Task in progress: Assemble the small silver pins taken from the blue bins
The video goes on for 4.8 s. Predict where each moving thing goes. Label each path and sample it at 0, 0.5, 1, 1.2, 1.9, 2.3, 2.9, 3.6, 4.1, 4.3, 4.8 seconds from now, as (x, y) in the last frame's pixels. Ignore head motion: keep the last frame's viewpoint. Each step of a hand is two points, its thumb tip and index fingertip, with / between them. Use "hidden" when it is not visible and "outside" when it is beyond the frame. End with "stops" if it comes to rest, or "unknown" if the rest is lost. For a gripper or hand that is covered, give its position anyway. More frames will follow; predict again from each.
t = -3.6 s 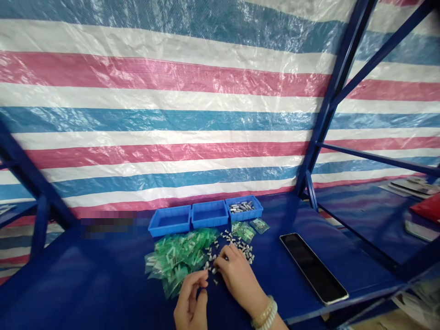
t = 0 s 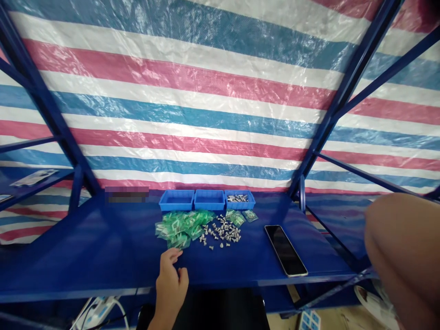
small silver pin: hidden hidden hidden hidden (214, 242) (212, 246) (211, 242) (214, 209) (216, 194) stops

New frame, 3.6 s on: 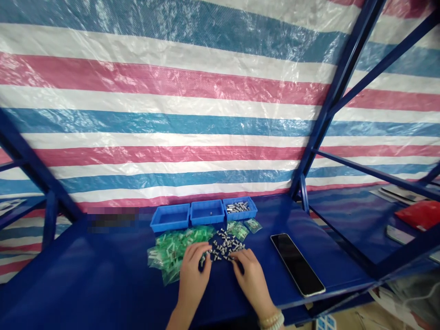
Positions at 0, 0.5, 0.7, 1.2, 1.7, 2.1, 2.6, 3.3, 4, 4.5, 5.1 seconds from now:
small silver pin: (214, 229) (214, 209) (214, 209) (214, 209) hidden hidden hidden hidden hidden hidden hidden
small silver pin: hidden hidden hidden (218, 275) (215, 276) (215, 239) (212, 213) (212, 213) (212, 213) (212, 213) hidden
small silver pin: hidden hidden hidden hidden hidden hidden hidden (203, 263) (219, 277) (220, 278) hidden
left hand: (206, 253)/(212, 249) (213, 283)/(221, 280) (214, 280)/(219, 275) (217, 277)/(218, 274) (217, 279)/(216, 274) (213, 238)/(215, 235) (199, 259)/(202, 258) (202, 265)/(203, 263) (218, 282)/(214, 277) (220, 280)/(219, 280) (206, 240)/(209, 235)
right hand: (237, 260)/(229, 258) (236, 261)/(230, 262) (234, 258)/(229, 260) (223, 276)/(219, 278) (218, 273)/(220, 285) (219, 274)/(213, 278) (228, 272)/(221, 275) (220, 278)/(213, 279) (221, 279)/(218, 281) (221, 278)/(212, 288) (223, 280)/(216, 283)

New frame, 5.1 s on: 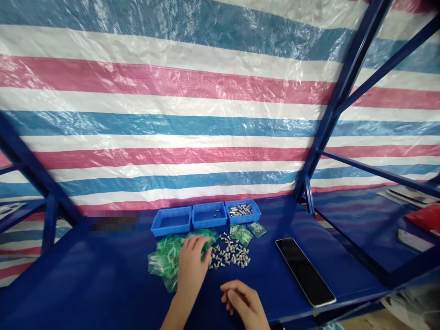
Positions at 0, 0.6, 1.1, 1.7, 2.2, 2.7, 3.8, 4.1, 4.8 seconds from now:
small silver pin: hidden (205, 263) (222, 280) (227, 284) (218, 230) hidden hidden hidden hidden
small silver pin: hidden hidden hidden hidden hidden (212, 266) (227, 289) (227, 283) (228, 267)
left hand: (209, 245)/(211, 239) (204, 265)/(206, 264) (219, 284)/(220, 277) (227, 289)/(226, 281) (217, 232)/(219, 229) (209, 268)/(213, 266) (226, 291)/(222, 289) (226, 291)/(224, 277) (224, 265)/(226, 264)
right hand: (227, 289)/(219, 292) (230, 282)/(223, 286) (229, 286)/(220, 280) (232, 283)/(231, 290) (229, 283)/(221, 286) (239, 275)/(234, 278) (228, 287)/(224, 284) (230, 285)/(227, 288) (231, 285)/(222, 281)

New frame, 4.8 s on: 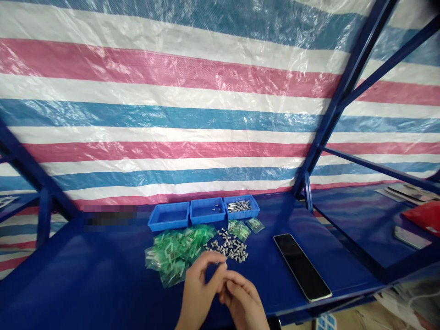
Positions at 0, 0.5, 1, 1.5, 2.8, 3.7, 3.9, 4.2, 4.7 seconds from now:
small silver pin: hidden hidden (209, 254) (216, 270) (213, 218) hidden hidden hidden hidden
left hand: (221, 260)/(224, 260) (208, 235)/(213, 230) (204, 255)/(209, 255) (214, 272)/(214, 268) (212, 224)/(213, 220) (205, 244)/(203, 246) (207, 242)/(205, 245) (207, 243)/(207, 245) (209, 243)/(215, 244)
right hand: (228, 281)/(219, 277) (235, 281)/(228, 282) (231, 274)/(225, 277) (224, 275)/(217, 268) (222, 280)/(217, 280) (219, 287)/(207, 283) (219, 287)/(208, 286) (219, 288)/(208, 286) (219, 291)/(208, 288)

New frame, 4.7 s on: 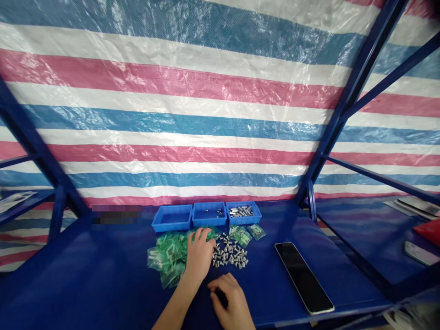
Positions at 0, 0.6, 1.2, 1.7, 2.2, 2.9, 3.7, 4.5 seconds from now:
small silver pin: hidden (215, 245) (214, 272) (212, 283) (208, 211) hidden hidden hidden
left hand: (210, 246)/(216, 248) (212, 246)/(216, 247) (213, 275)/(207, 274) (215, 287)/(212, 283) (208, 215)/(211, 211) (209, 256)/(215, 257) (216, 272)/(219, 270) (214, 278)/(212, 274)
right hand: (218, 296)/(207, 292) (218, 285)/(210, 280) (218, 275)/(215, 278) (215, 281)/(212, 295) (221, 280)/(211, 292) (227, 276)/(218, 287) (224, 274)/(219, 272) (220, 282)/(215, 282)

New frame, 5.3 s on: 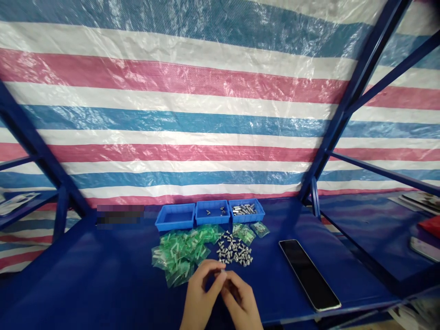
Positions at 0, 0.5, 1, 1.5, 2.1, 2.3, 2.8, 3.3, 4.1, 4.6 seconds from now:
small silver pin: hidden hidden (220, 260) (222, 277) (224, 279) (223, 278) (212, 207) hidden hidden hidden
small silver pin: hidden hidden hidden hidden hidden hidden hidden (224, 264) (222, 273) (222, 279)
left hand: (223, 269)/(224, 266) (214, 232)/(219, 230) (216, 262)/(223, 264) (221, 275)/(216, 285) (224, 284)/(222, 277) (224, 280)/(222, 277) (213, 211)/(212, 206) (214, 274)/(221, 266) (219, 278)/(220, 278) (221, 286)/(218, 279)
right hand: (220, 283)/(214, 285) (230, 287)/(222, 287) (230, 284)/(221, 284) (226, 281)/(221, 277) (228, 278)/(226, 285) (225, 279)/(219, 289) (227, 284)/(219, 284) (233, 266)/(222, 261) (228, 276)/(221, 268) (226, 280)/(221, 283)

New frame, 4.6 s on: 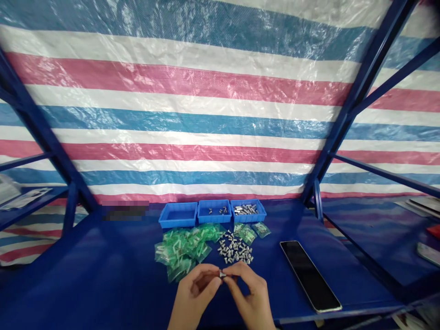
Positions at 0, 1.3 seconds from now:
left hand: (221, 280)/(219, 274) (214, 232)/(219, 227)

